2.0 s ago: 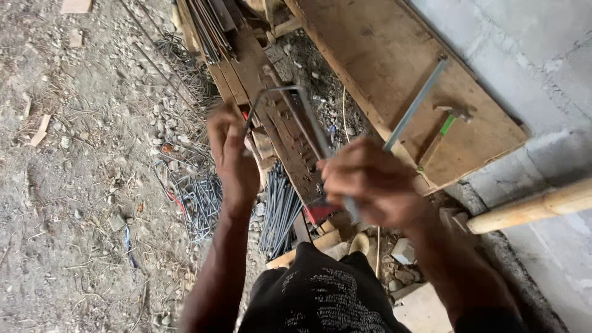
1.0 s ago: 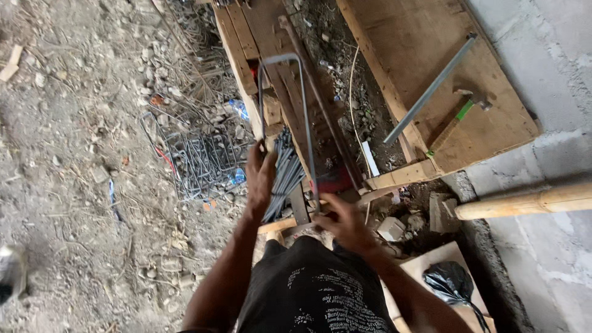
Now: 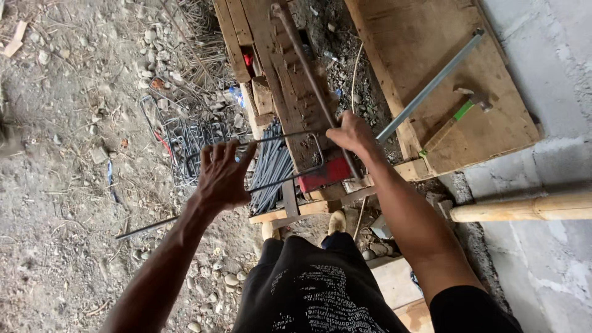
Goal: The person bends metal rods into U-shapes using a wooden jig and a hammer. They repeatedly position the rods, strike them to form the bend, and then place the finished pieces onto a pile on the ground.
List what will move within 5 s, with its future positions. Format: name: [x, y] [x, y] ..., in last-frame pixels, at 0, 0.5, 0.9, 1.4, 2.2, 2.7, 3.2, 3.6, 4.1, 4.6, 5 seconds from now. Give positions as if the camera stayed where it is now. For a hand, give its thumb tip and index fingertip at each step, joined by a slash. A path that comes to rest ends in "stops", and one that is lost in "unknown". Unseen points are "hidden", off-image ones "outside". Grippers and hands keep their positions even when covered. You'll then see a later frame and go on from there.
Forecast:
bent steel rebar stirrup: [259, 168] [258, 159] [259, 153] [261, 156] [255, 168] [257, 167] [252, 166] [253, 167] [253, 164] [265, 159] [266, 155]
long rusty steel bending lever: [316, 93] [352, 108] [393, 115] [394, 137] [316, 195] [328, 218] [353, 267] [350, 275] [310, 284] [294, 292] [285, 285]
left hand: [242, 192]/[256, 143] [241, 187]/[255, 133] [250, 180]/[263, 126] [241, 178]/[260, 127] [245, 192]/[256, 143] [244, 190]/[257, 144] [235, 187]/[254, 145] [238, 187]/[254, 145] [241, 189]/[257, 143] [243, 178]/[259, 142] [245, 174]/[259, 142]
right hand: [324, 132]/[340, 128] [358, 149]/[359, 152] [392, 175]/[391, 176] [395, 200]/[395, 207] [322, 218]/[325, 223] [326, 257]/[338, 251] [353, 281]/[366, 271] [348, 287]/[360, 275] [307, 304]/[307, 297] [296, 304]/[295, 308] [287, 302]/[284, 307]

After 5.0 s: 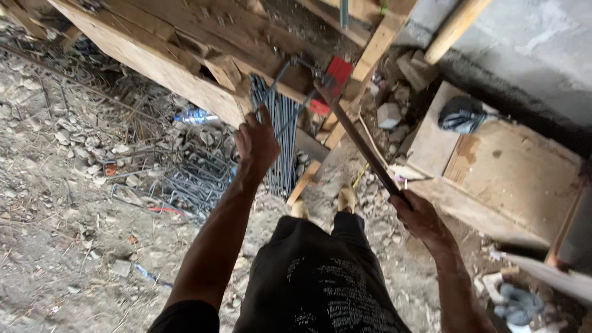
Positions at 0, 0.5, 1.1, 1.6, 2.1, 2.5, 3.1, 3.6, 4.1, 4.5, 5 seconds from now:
bent steel rebar stirrup: [276, 111] [270, 125] [272, 123] [273, 121] [267, 129] [298, 93] [357, 22] outside [358, 74] [284, 56] [269, 55]
long rusty steel bending lever: [387, 180] [386, 165] [396, 167] [379, 180] [391, 155] [398, 101] outside outside outside [319, 15] [321, 29]
left hand: [273, 142]/[261, 105] [232, 178]/[231, 171] [251, 195]/[254, 192] [241, 191]/[247, 189] [224, 209]/[238, 192] [280, 130]/[302, 115] outside outside [281, 75]/[313, 67] [266, 66]/[266, 59] [255, 70]/[256, 69]
right hand: [394, 197]/[394, 203] [399, 192]/[396, 195] [403, 186]/[404, 191] [383, 200]/[385, 205] [407, 186]/[408, 187] [404, 154]/[409, 157] [427, 10]/[393, 32] outside [438, 39]/[413, 59] [364, 93]/[361, 80] [335, 75]/[343, 72]

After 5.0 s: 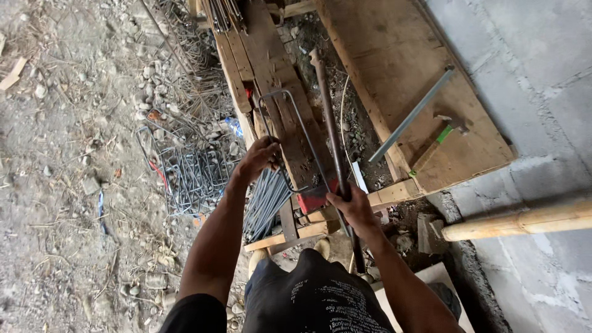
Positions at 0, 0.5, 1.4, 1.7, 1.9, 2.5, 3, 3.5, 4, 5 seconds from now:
long rusty steel bending lever: [337, 157] [336, 179] [379, 222] [391, 229] [407, 226] [417, 193] [415, 168] [415, 173] [414, 195] [415, 195]
left hand: [276, 145]/[280, 144] [275, 153]/[273, 153] [340, 229]/[331, 237] [343, 225]/[334, 232] [336, 227]/[333, 230] [340, 227]/[337, 227] [340, 223]/[336, 229] [344, 222]/[338, 223] [336, 225]/[332, 233] [338, 227]/[315, 214]
right hand: [323, 195]/[331, 197] [331, 210]/[338, 209] [380, 244]/[390, 260] [399, 252]/[406, 265] [414, 243]/[424, 251] [426, 203]/[438, 201] [421, 176]/[423, 168] [423, 183]/[429, 177] [422, 200]/[427, 186] [417, 203]/[424, 195]

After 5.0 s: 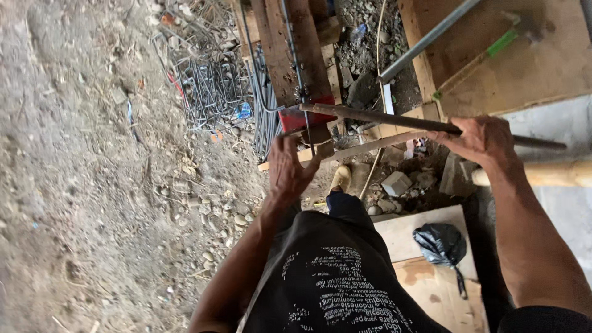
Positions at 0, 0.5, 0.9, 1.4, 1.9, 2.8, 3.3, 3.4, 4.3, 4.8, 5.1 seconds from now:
bent steel rebar stirrup: [273, 51] [275, 62] [267, 71] [263, 50] [265, 44] [263, 56] [259, 53] [260, 48] [262, 48] [259, 43] [265, 44]
long rusty steel bending lever: [433, 127] [421, 156] [364, 202] [336, 217] [350, 209] [311, 223] [280, 237] [287, 231] [273, 247] [287, 238] [307, 225]
left hand: [321, 155]/[299, 138] [306, 161]/[280, 112] [276, 147]/[278, 114] [267, 134]/[268, 111] [264, 136]/[268, 113] [263, 120]/[270, 110] [260, 117]/[261, 112] [261, 121]/[263, 115] [257, 116]/[259, 116] [253, 123]/[261, 108] [240, 95]/[247, 78]
right hand: [431, 137]/[447, 128] [418, 165]/[435, 168] [359, 217]/[373, 225] [327, 228]/[335, 245] [345, 225]/[356, 240] [300, 231]/[304, 253] [271, 233]/[277, 253] [276, 235]/[283, 252] [264, 237]/[272, 255] [274, 238]/[284, 250] [294, 236]/[303, 247]

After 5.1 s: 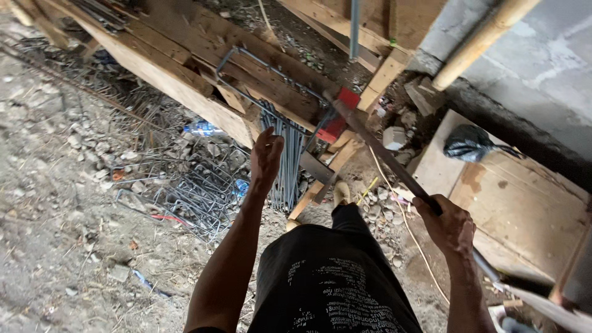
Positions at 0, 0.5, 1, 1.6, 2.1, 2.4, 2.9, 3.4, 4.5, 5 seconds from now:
bent steel rebar stirrup: [273, 90] [272, 93] [277, 69] [300, 117] [286, 141] [283, 134] stops
long rusty steel bending lever: [412, 185] [384, 142] [359, 88] [348, 63] [333, 74] [317, 68] [319, 85] [329, 85] [384, 58] [428, 36]
left hand: [281, 141]/[274, 126] [283, 124]/[284, 120] [299, 92]/[295, 93] [352, 113]/[345, 106] [233, 188]/[237, 180] [239, 187]/[240, 182] [244, 190]/[245, 181] [241, 188]/[242, 181] [294, 156]/[271, 117] [294, 156]/[273, 116]
right hand: [414, 200]/[424, 204] [395, 163]/[403, 174] [378, 120]/[393, 124] [369, 114]/[373, 118] [343, 106]/[349, 108] [332, 99]/[339, 103] [340, 105]/[356, 111] [348, 79]/[367, 79] [390, 61]/[397, 64] [435, 38]/[444, 27]

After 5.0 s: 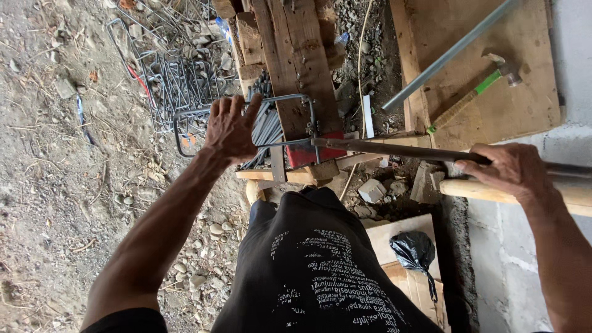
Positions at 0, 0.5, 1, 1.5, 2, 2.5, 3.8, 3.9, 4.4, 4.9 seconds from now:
long rusty steel bending lever: [458, 157] [451, 174] [446, 170] [440, 167] [421, 180] [369, 228] [319, 245] [316, 243] [297, 238] [289, 231]
left hand: [247, 147]/[259, 97] [246, 147]/[258, 96] [250, 150]/[257, 94] [260, 147]/[257, 88] [256, 144]/[257, 84] [254, 144]/[256, 85] [224, 185]/[228, 154] [252, 225]/[265, 195] [306, 228]/[305, 234] [261, 231]/[273, 219]
right hand: [460, 166]/[478, 165] [451, 181]/[473, 183] [439, 178]/[463, 187] [436, 176]/[458, 188] [427, 191]/[444, 201] [361, 243]/[382, 260] [311, 279]/[301, 292] [311, 281]/[303, 291] [284, 274]/[277, 287] [262, 270]/[260, 278]

